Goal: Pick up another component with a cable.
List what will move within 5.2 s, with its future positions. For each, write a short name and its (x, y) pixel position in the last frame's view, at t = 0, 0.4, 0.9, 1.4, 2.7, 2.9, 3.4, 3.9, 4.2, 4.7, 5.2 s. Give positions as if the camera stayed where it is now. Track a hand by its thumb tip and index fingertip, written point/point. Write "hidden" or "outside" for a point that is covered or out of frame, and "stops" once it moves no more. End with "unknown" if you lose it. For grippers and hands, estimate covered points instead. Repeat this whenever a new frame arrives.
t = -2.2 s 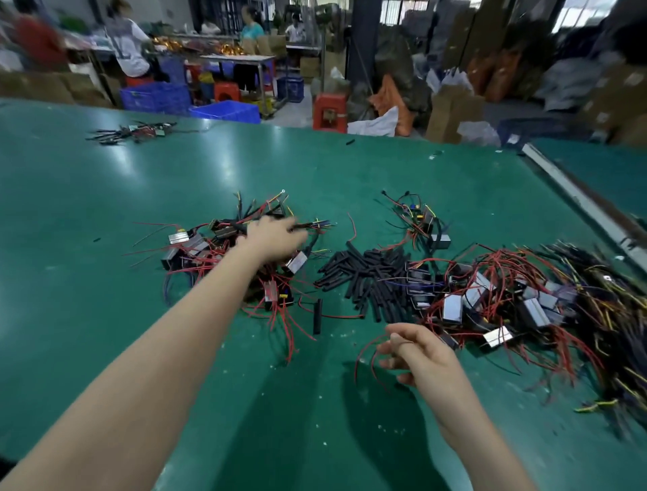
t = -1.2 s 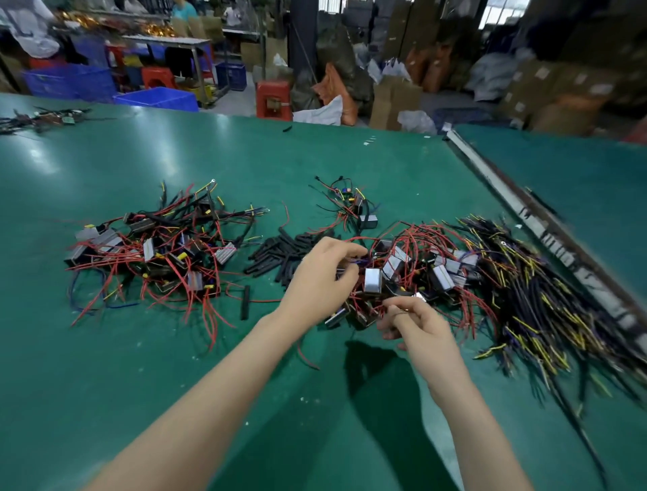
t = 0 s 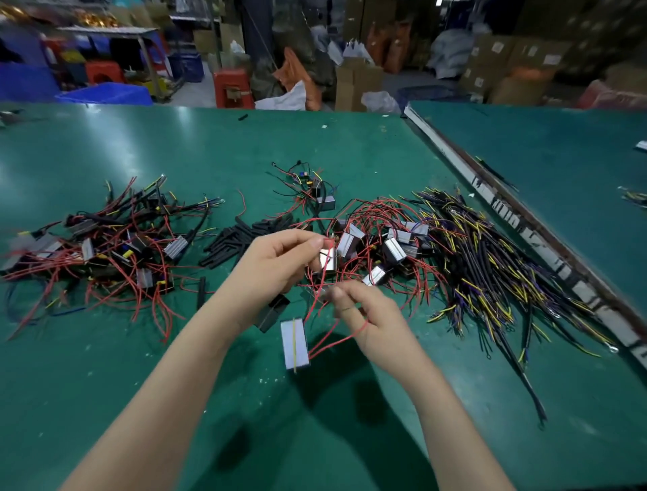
metal-cased component with red and black wires: (272, 313) (260, 335) (262, 342) (253, 366) (264, 356) (272, 351) (271, 367) (256, 378) (247, 398) (258, 387) (248, 359)
metal-cased component with red and black wires: (294, 343) (327, 347) (316, 328) hidden (264, 332) (272, 327) (279, 331) (262, 342) (256, 357) (259, 352) (250, 335)
left hand: (318, 237)/(335, 245) (306, 263)/(315, 272) (294, 273)/(302, 267) (283, 278)/(300, 279) (191, 303)/(203, 305) (206, 299)/(219, 302) (206, 288)/(218, 293) (228, 305)/(233, 300) (237, 312)/(244, 319) (252, 299)/(243, 298) (253, 274)/(251, 271)
right hand: (332, 289)/(320, 297) (432, 327)/(408, 299) (310, 277)/(305, 277) (303, 265)/(297, 256) (318, 312)/(315, 309) (337, 289)/(318, 287) (340, 290)/(327, 290) (316, 287)/(304, 287) (309, 263)/(325, 249) (281, 255)/(299, 252) (286, 256)/(285, 255)

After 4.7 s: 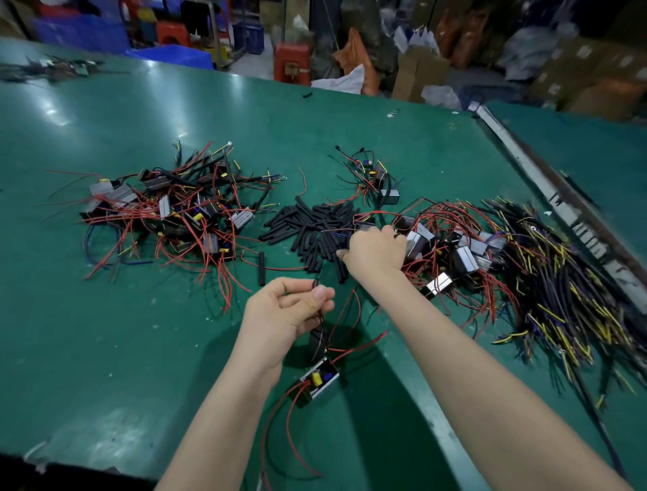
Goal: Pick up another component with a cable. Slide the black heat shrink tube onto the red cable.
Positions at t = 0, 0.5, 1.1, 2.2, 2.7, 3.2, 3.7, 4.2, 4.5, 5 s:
metal-cased component with red and black wires: (319, 379) (310, 348) (307, 354) (299, 357) (298, 357) (298, 356) (308, 348) (314, 348) (316, 348) (321, 347)
metal-cased component with red and black wires: (318, 341) (310, 322) (311, 324) (308, 328) (307, 327) (306, 327) (315, 329) (318, 321) (320, 317) (323, 309)
black heat shrink tube: hidden (364, 253) (376, 258) (361, 277) (357, 279) (351, 269) (360, 269) (362, 271) (354, 281) (340, 299)
left hand: (324, 288)/(313, 285) (325, 261)/(324, 259) (336, 272)/(341, 268) (332, 283)/(340, 280) (330, 282)/(338, 278) (329, 275)/(326, 272) (340, 300)/(333, 299) (345, 299)/(335, 308) (344, 297)/(343, 309) (355, 320)/(341, 294)
right hand: (343, 245)/(360, 245) (358, 249)/(357, 247) (405, 248)/(392, 244) (387, 259)/(375, 259) (380, 261)/(368, 261) (377, 256)/(371, 256) (387, 254)/(380, 257) (382, 253)/(398, 244) (361, 262)/(383, 246) (337, 283)/(365, 241)

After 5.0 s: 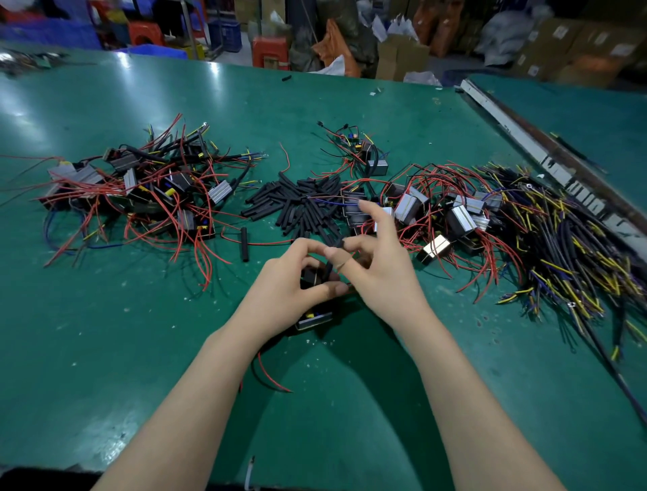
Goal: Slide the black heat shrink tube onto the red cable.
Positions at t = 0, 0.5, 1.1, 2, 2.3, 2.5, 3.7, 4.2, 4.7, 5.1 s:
metal-cased component with red and black wires: (313, 319) (313, 320) (294, 316) (292, 327) (293, 334) (296, 333) (261, 328) (305, 324) (315, 323) (320, 324)
metal-cased component with red and black wires: (312, 277) (310, 280) hidden hidden hidden hidden (267, 301) (288, 304) (296, 304) (303, 306)
black heat shrink tube: (331, 265) (333, 255) (318, 255) (294, 256) (305, 264) (310, 264) (255, 252) (283, 244) (288, 246) (297, 249)
black heat shrink tube: hidden hidden hidden hidden hidden hidden hidden (399, 190) (387, 205) (387, 203)
left hand: (348, 287)/(331, 259) (341, 267)/(321, 280) (304, 236)/(309, 248) (332, 262)/(327, 259) (344, 270)/(340, 269) (343, 268)/(343, 270) (293, 231)/(285, 231) (317, 241)/(318, 240) (324, 242)/(323, 238) (333, 244)/(331, 240)
right hand: (326, 248)/(354, 201) (355, 225)/(349, 229) (372, 223)/(368, 219) (344, 248)/(351, 257) (353, 230)/(359, 232) (360, 224)/(368, 223) (289, 215)/(294, 228) (380, 203)/(406, 178) (375, 202)/(405, 201) (374, 200)/(404, 200)

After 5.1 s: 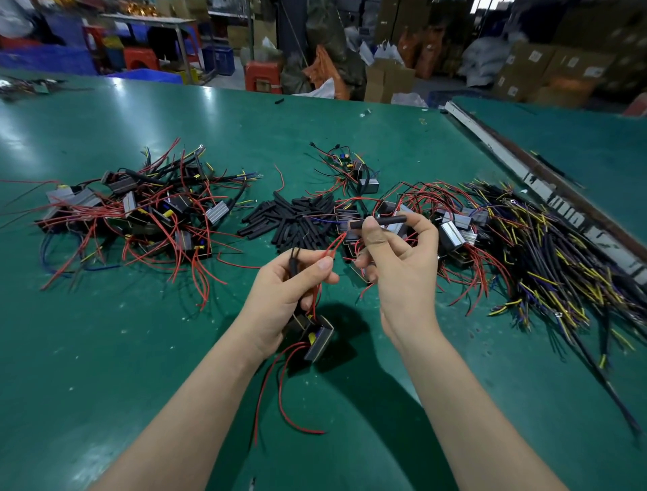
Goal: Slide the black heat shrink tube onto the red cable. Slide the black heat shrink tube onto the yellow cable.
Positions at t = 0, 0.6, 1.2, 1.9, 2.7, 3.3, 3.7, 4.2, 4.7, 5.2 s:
metal-cased component with red and black wires: (317, 340) (320, 337) (313, 346) (311, 351) (312, 361) (357, 374) (357, 381) (359, 382) (349, 376) (336, 353)
black heat shrink tube: (293, 267) (292, 267) (298, 273) (297, 274) hidden hidden (363, 337) (364, 334) (352, 328) (334, 302)
black heat shrink tube: (379, 222) (382, 224) (371, 228) (351, 237) (333, 296) (387, 323) (393, 332) (394, 333) (381, 327) (361, 300)
black cable with yellow and blue wires: hidden hidden hidden hidden hidden hidden (579, 337) (533, 308) (459, 256) (442, 214)
left hand: (328, 262)/(327, 258) (329, 263)/(327, 259) (334, 270)/(332, 268) (337, 269)/(331, 275) (326, 265)/(329, 280) (378, 283)/(394, 299) (382, 290)/(401, 303) (385, 287)/(403, 298) (367, 284)/(385, 295) (344, 260)/(368, 270)
right hand: (367, 219)/(395, 219) (370, 220)/(398, 221) (360, 230)/(387, 216) (333, 255)/(351, 219) (346, 258)/(339, 269) (542, 267)/(540, 248) (573, 346)/(577, 327) (527, 299)/(542, 289) (460, 248)/(467, 234) (430, 224)/(423, 206)

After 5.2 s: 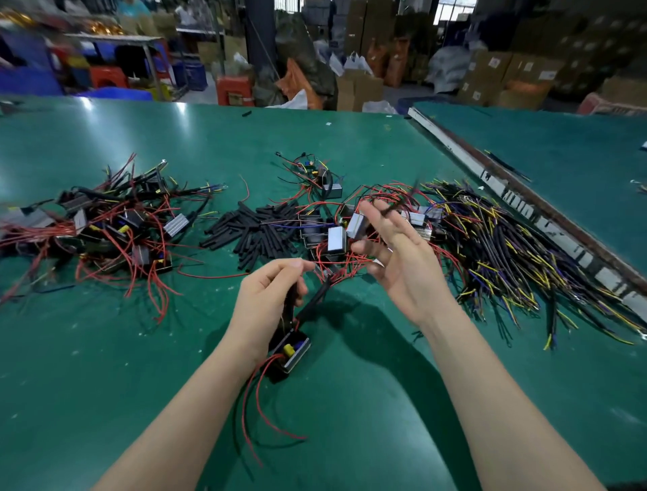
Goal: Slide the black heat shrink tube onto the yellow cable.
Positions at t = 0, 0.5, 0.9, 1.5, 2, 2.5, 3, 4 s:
metal-cased component with red and black wires: (292, 352) (295, 360) (295, 362) (292, 361) (289, 360) (289, 363) (288, 368) (291, 369)
black heat shrink tube: (289, 303) hidden hidden hidden (285, 282) (291, 283) (299, 290) (309, 295)
black heat shrink tube: (315, 299) (327, 305) (328, 308) (315, 307) (310, 307) (311, 310) (323, 314) (341, 320)
black cable with yellow and blue wires: (387, 211) (384, 225) (364, 237) (359, 242) (354, 244) (347, 244) (340, 244) (347, 249)
left hand: (298, 261)/(319, 268) (324, 280)/(327, 281) (325, 278)/(329, 288) (317, 273)/(319, 280) (309, 269)/(314, 278) (320, 279)/(318, 289) (322, 285)/(318, 300) (339, 298)/(330, 310)
right hand: (378, 221)/(370, 204) (380, 221)/(368, 228) (362, 231)/(345, 236) (356, 238)/(340, 245) (346, 248)/(339, 245) (341, 254)/(339, 244) (343, 255)/(335, 243) (339, 267)/(330, 252)

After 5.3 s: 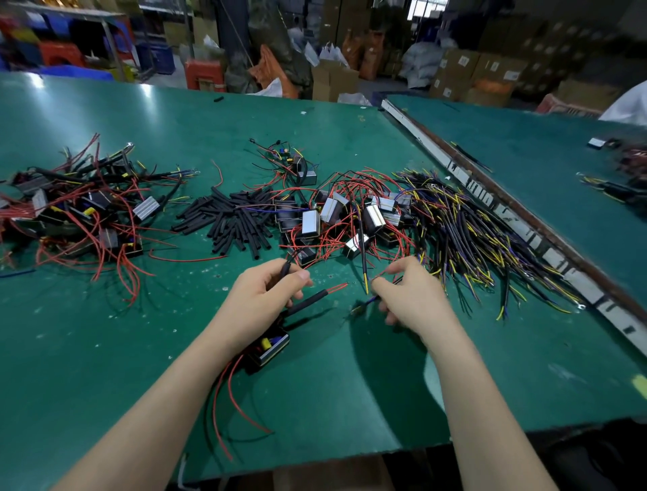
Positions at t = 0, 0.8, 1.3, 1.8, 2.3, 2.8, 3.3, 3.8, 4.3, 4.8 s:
black heat shrink tube: (283, 270) hidden hidden (268, 264) (275, 267) (266, 265) (257, 262) (267, 264) (262, 293) (268, 294)
black heat shrink tube: (308, 302) (303, 298) (298, 291) (294, 292) (304, 293) (299, 290) (286, 287) (296, 290) (293, 297) (303, 307)
black cable with yellow and blue wires: (389, 291) (360, 235) (354, 210) (392, 198) (357, 210) (333, 216) (345, 239) (354, 238) (357, 231) (360, 231)
left hand: (303, 273)/(308, 285) (296, 255)/(302, 282) (289, 258)/(294, 274) (287, 254)/(295, 270) (304, 263)/(304, 276) (293, 259)/(296, 272) (285, 252)/(287, 261) (291, 259)/(287, 270) (276, 245)/(290, 246) (283, 249)/(293, 247)
right hand: (375, 282)/(386, 274) (363, 233)/(367, 219) (342, 216)/(365, 197) (375, 202)/(359, 208) (340, 213)/(327, 226) (305, 242)/(306, 237) (295, 257)/(319, 245) (317, 240)/(337, 234) (309, 232)/(338, 229) (313, 228)/(347, 225)

